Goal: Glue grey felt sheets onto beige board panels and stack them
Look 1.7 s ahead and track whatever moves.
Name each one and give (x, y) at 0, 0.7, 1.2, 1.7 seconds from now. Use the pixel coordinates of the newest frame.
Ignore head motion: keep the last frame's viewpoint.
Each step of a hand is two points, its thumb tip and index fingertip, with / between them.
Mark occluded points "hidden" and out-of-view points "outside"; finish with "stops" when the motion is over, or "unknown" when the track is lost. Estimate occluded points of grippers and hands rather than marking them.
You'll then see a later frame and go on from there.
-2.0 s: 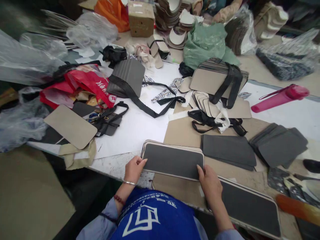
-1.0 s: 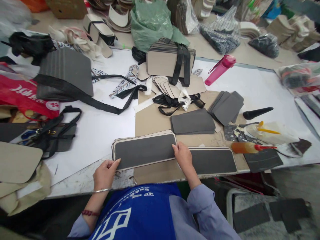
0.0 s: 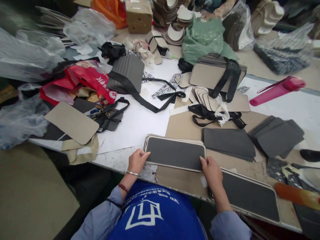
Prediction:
left hand: (149, 153)/(144, 158) (189, 163)/(192, 152) (186, 161)/(189, 149) (171, 151)/(168, 138)
right hand: (202, 158)/(203, 164) (202, 158)/(203, 164) (204, 153)/(208, 149) (186, 151)/(190, 141)

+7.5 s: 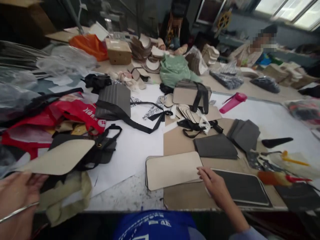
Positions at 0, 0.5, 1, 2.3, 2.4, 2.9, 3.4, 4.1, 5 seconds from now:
beige board panel: hidden (136, 125) (165, 136) (161, 131) stops
grey felt sheet: (215, 146) (215, 146) (220, 147) (222, 146) (223, 145) (231, 146) (205, 144) (163, 140) (173, 138)
right hand: (199, 174)/(196, 172) (216, 167)/(211, 167) (201, 152)/(205, 150) (210, 151)/(208, 153) (214, 151)/(211, 153) (244, 155)/(241, 157) (224, 147)/(225, 150) (183, 139)/(184, 142) (193, 134)/(193, 137)

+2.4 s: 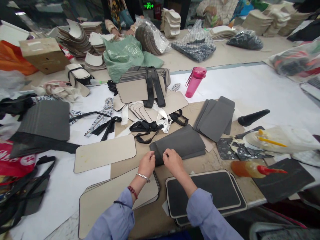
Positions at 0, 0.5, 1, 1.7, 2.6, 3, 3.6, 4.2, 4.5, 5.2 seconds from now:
grey felt sheet: (179, 143) (178, 149) (139, 158) (105, 157) (93, 163) (98, 154) (103, 151) stops
left hand: (156, 155)/(156, 154) (168, 153)/(171, 151) (92, 174)/(97, 174) (75, 164)/(77, 164) (61, 160)/(74, 157) (66, 167)/(69, 171) (74, 164)/(74, 168) stops
right hand: (167, 154)/(166, 157) (193, 157)/(194, 159) (164, 155)/(170, 156) (128, 150)/(132, 153) (98, 160)/(106, 161) (125, 151)/(129, 156) (131, 148)/(133, 151) (132, 149)/(134, 151) stops

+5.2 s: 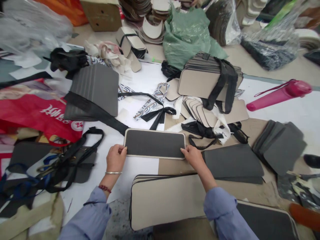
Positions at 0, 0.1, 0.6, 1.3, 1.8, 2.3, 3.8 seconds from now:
grey felt sheet: (154, 143) (156, 144) (161, 145) (155, 144) stops
left hand: (125, 148)/(124, 151) (124, 148)/(123, 149) (145, 147)/(145, 135) (145, 147)/(145, 135) (145, 147)/(146, 135) (159, 155)/(160, 140) (135, 141)/(131, 130)
right hand: (182, 149)/(185, 154) (183, 149)/(185, 154) (182, 149)/(186, 154) (185, 149)/(188, 150) (165, 145)/(168, 132) (166, 145)/(168, 131) (180, 144)/(183, 133)

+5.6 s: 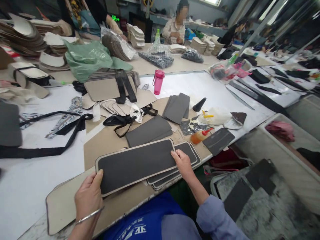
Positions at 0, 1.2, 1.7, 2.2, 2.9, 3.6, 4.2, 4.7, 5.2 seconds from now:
beige board panel: (137, 167) (174, 162) stops
grey felt sheet: (137, 166) (174, 161) stops
amber glue bottle with red nozzle: (198, 137) hidden (201, 138) (191, 140) (102, 195) (86, 198) (85, 196) (102, 186) (127, 168)
left hand: (103, 171)/(102, 170) (92, 202)/(100, 188) (89, 203)/(98, 188) (92, 201)/(98, 185) (54, 228)/(63, 214) (52, 228)/(59, 216) (53, 228)/(62, 215) (51, 228)/(60, 215) (50, 228)/(60, 215)

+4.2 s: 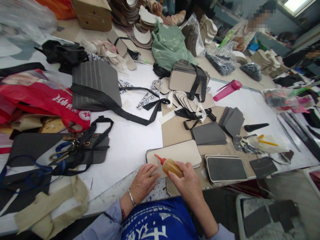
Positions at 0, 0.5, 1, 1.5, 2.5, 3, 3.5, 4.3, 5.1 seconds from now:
amber glue bottle with red nozzle: (173, 168) (184, 165) (201, 159) (188, 164) (196, 161) (203, 161) (193, 173) (176, 181) (212, 167)
left hand: (156, 182)/(160, 175) (156, 181)/(160, 175) (156, 181)/(161, 175) (155, 181)/(161, 175) (156, 181)/(161, 175) (156, 178)/(161, 174) (152, 183)/(157, 178) stops
right hand: (172, 172)/(173, 164) (183, 169)/(185, 161) (201, 162)/(204, 157) (189, 168)/(191, 161) (196, 166)/(198, 160) (204, 163)/(203, 159) (194, 176)/(195, 169) (176, 186)/(177, 175) (211, 171)/(214, 165)

